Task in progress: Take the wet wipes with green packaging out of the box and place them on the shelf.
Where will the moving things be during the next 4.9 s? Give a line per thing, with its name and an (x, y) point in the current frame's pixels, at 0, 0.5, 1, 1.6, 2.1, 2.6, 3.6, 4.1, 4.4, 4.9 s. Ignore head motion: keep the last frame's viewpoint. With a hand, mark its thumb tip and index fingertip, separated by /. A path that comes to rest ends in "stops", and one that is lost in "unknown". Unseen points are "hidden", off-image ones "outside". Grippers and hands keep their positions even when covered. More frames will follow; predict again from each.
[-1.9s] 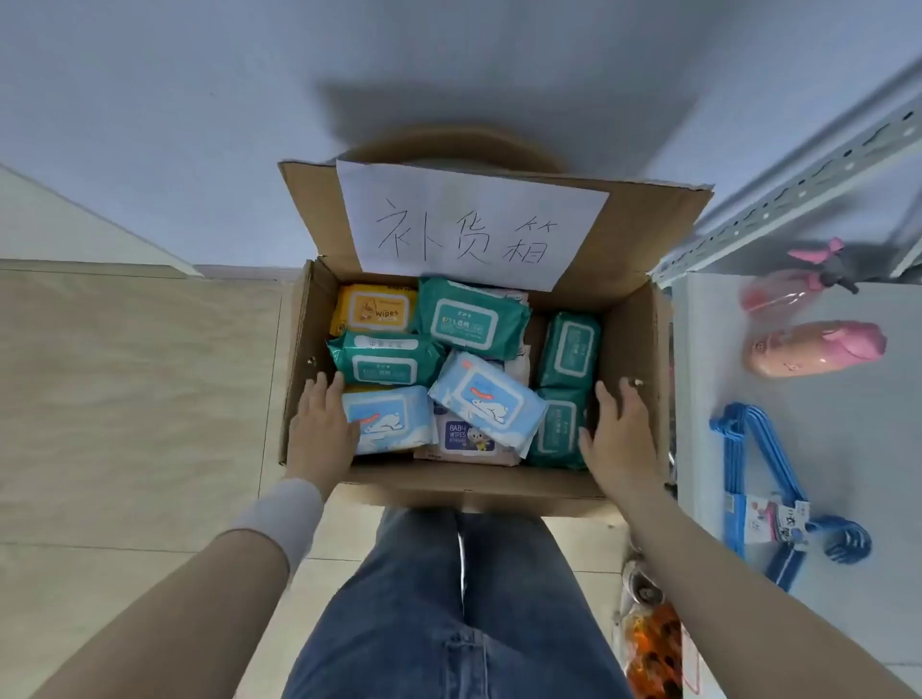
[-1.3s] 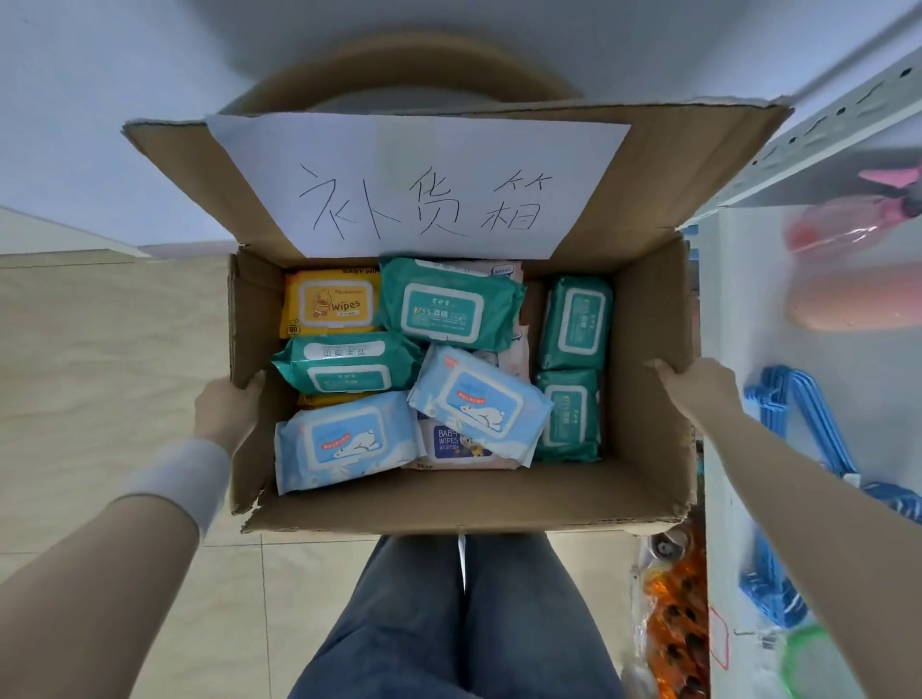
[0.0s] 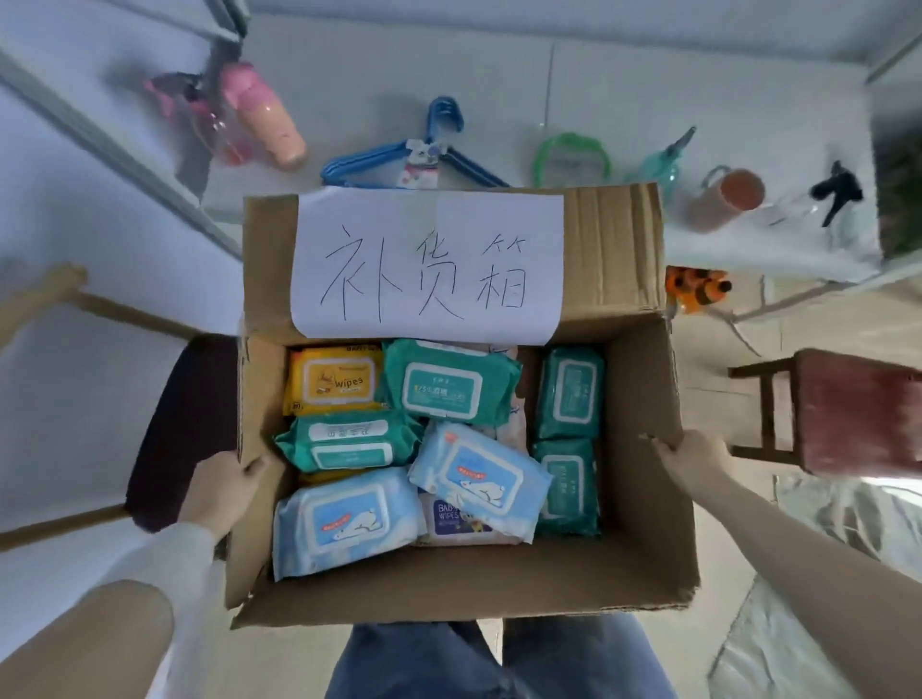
cardboard box with paper sign: (461, 425) (778, 441) outside outside outside outside outside stops
green wet wipes pack: (349, 441) (662, 387) (886, 363) outside outside outside outside outside outside outside
green wet wipes pack: (449, 383) (800, 402) outside outside outside outside outside outside outside outside
green wet wipes pack: (566, 487) (839, 575) outside outside outside (917, 499) (891, 504) (878, 506) stops
green wet wipes pack: (572, 392) (884, 494) outside outside outside outside (920, 525) stops
blue wet wipes pack: (347, 522) (627, 449) (832, 371) outside (918, 351) (898, 353) (877, 359) stops
blue wet wipes pack: (481, 478) (751, 501) (914, 503) outside outside (917, 447) (907, 444) stops
pink baby wipes pack: (510, 425) (822, 481) outside outside outside outside outside outside stops
pink baby wipes pack: (464, 520) (708, 525) (858, 488) outside (900, 428) (881, 428) (866, 427) stops
left hand: (264, 457)/(248, 488) (583, 344)/(558, 356) (856, 285)/(829, 281) outside outside outside outside outside outside outside
right hand: (652, 436)/(671, 462) outside outside outside outside outside outside outside outside outside

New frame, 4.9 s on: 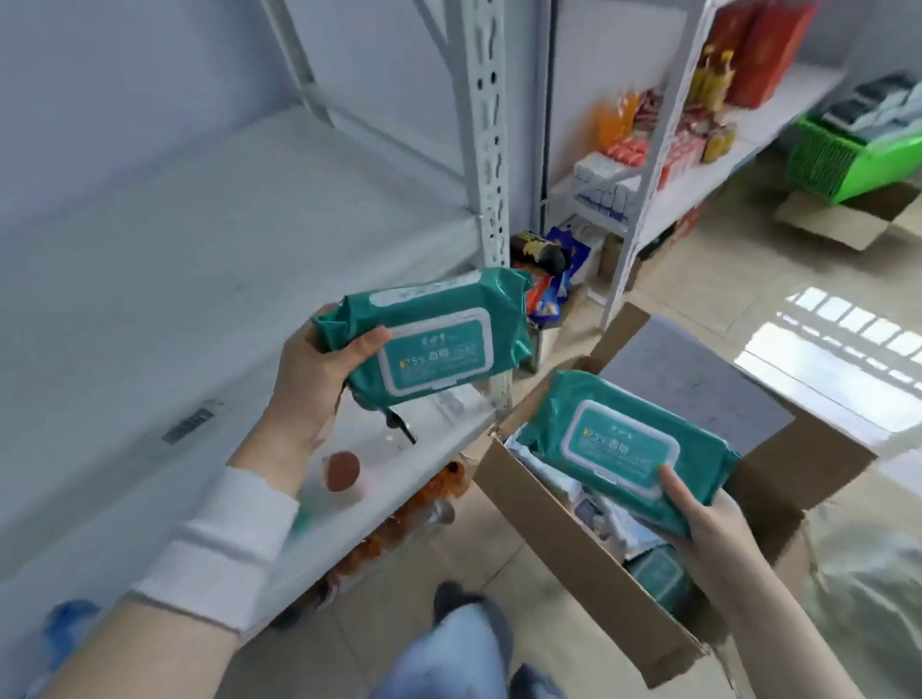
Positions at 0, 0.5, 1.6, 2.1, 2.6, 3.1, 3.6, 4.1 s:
green wet wipes pack: (429, 339) (32, 306) (121, 165) (116, 152) (106, 150) stops
green wet wipes pack: (630, 448) (292, 270) (238, 110) (234, 104) (218, 101) stops
left hand: (396, 333)/(378, 306) outside (78, 163)/(57, 144) (84, 154)/(22, 125) (182, 236)/(178, 219) (417, 314)/(419, 279) (658, 484)/(651, 459) (654, 531)/(643, 516)
right hand: (659, 473)/(647, 464) (334, 297)/(361, 279) (260, 114)/(261, 82) (253, 114)/(279, 72) (274, 200)/(282, 172) (482, 318)/(498, 282) (795, 567)/(813, 559) (786, 584)/(791, 579)

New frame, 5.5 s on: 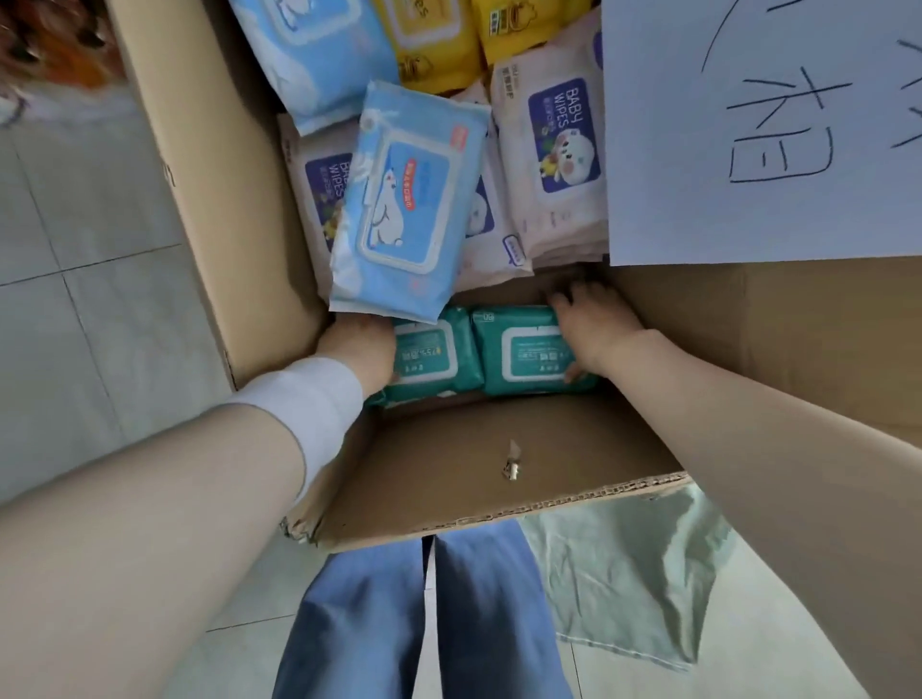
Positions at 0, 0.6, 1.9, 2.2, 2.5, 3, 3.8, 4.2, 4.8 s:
left hand: (395, 363)/(381, 327) (420, 380)/(398, 325) unknown
right hand: (567, 379)/(554, 299) (559, 388)/(557, 326) unknown

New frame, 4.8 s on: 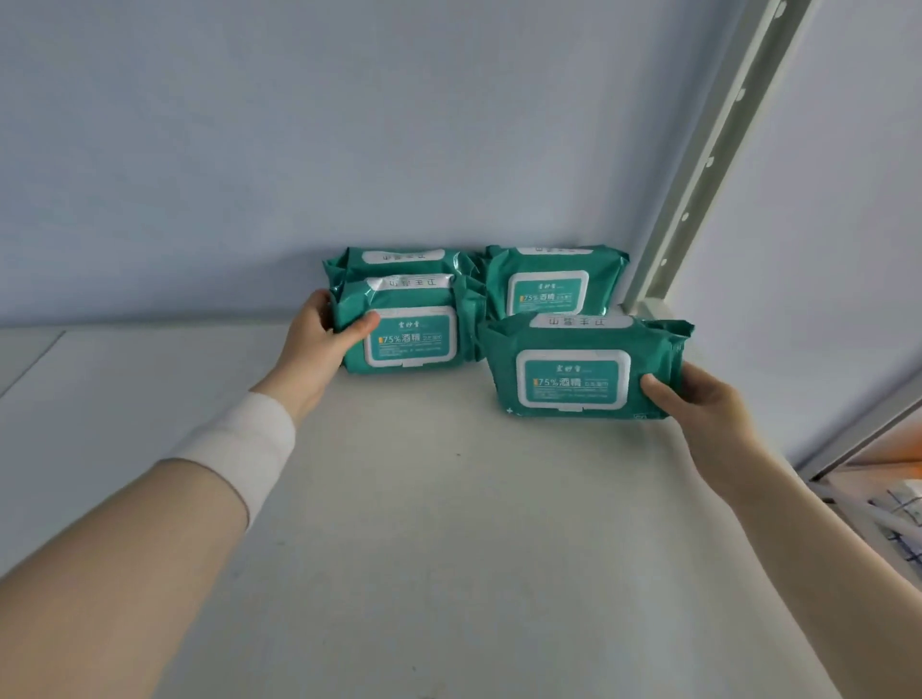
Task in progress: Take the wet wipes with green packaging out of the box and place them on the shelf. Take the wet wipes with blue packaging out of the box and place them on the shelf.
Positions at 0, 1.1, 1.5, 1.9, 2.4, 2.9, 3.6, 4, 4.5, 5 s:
green wet wipes pack: (579, 369) (554, 331) stops
left hand: (375, 316)/(359, 298) (394, 397)/(396, 323) outside/(516, 661) outside outside outside outside outside outside unknown
right hand: (643, 377)/(639, 364) (593, 392)/(635, 348) outside unknown

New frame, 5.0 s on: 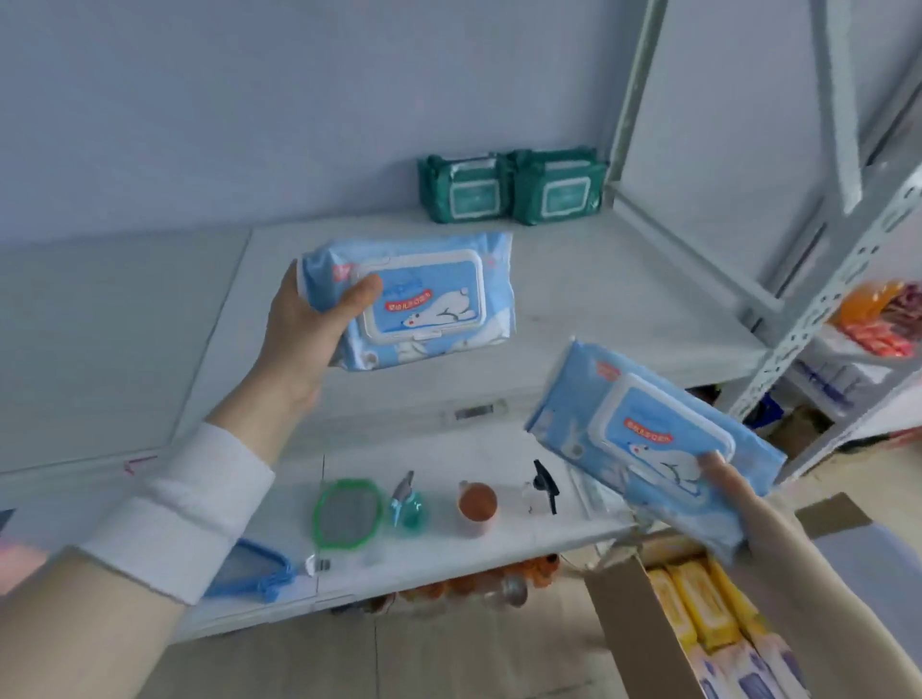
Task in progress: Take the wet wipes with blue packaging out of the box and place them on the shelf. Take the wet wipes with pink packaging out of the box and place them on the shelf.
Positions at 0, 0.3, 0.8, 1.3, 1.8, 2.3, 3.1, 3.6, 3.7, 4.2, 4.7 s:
blue wet wipes pack: (412, 298) (241, 263) (326, 203) (370, 185) stops
blue wet wipes pack: (655, 444) (428, 315) (390, 237) (388, 213) stops
pink baby wipes pack: outside outside outside outside outside outside outside (762, 696) (759, 698) (773, 698) (772, 623)
left hand: (377, 281)/(356, 257) (215, 250)/(203, 239) (315, 201)/(296, 187) (337, 168)/(345, 179) (338, 258)/(321, 248) (661, 408)/(634, 391) (786, 675)/(761, 650) (745, 680)/(718, 641) (751, 685)/(718, 644) (765, 681)/(738, 664) (746, 610)/(726, 586)
right hand: (703, 461)/(678, 435) (461, 325)/(460, 320) (418, 245)/(414, 235) (415, 230)/(418, 207) (442, 278)/(466, 250) (750, 497)/(753, 449) outside outside outside outside outside

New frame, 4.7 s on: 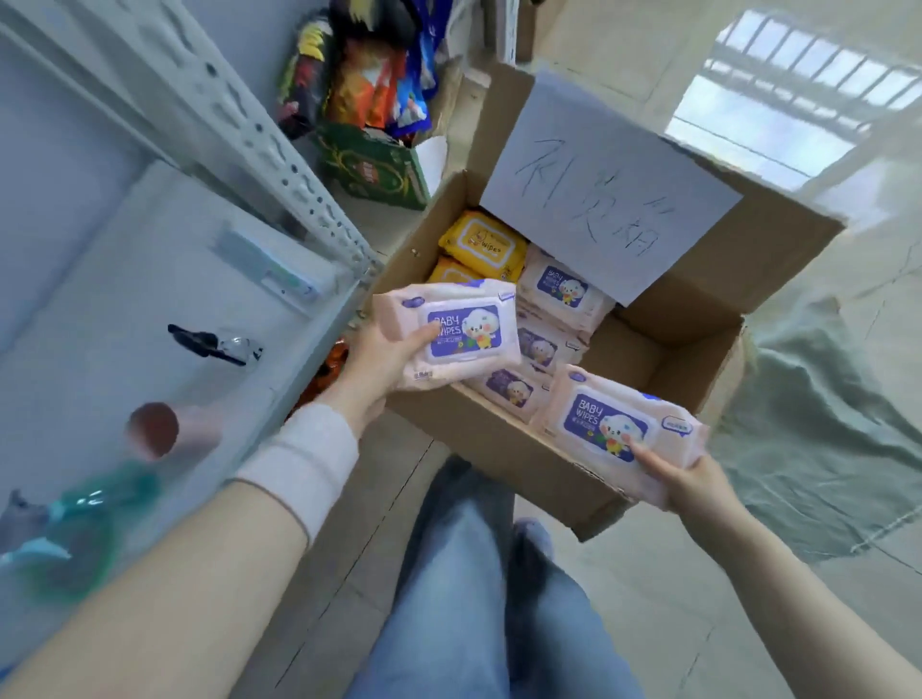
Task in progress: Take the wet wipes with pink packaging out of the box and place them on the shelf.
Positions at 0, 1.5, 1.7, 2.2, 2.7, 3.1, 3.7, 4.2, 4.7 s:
pink baby wipes pack: (452, 330) hidden hidden outside hidden hidden hidden hidden hidden
pink baby wipes pack: (617, 431) hidden outside outside hidden hidden hidden hidden hidden
right hand: (624, 443)/(628, 427) outside outside outside unknown

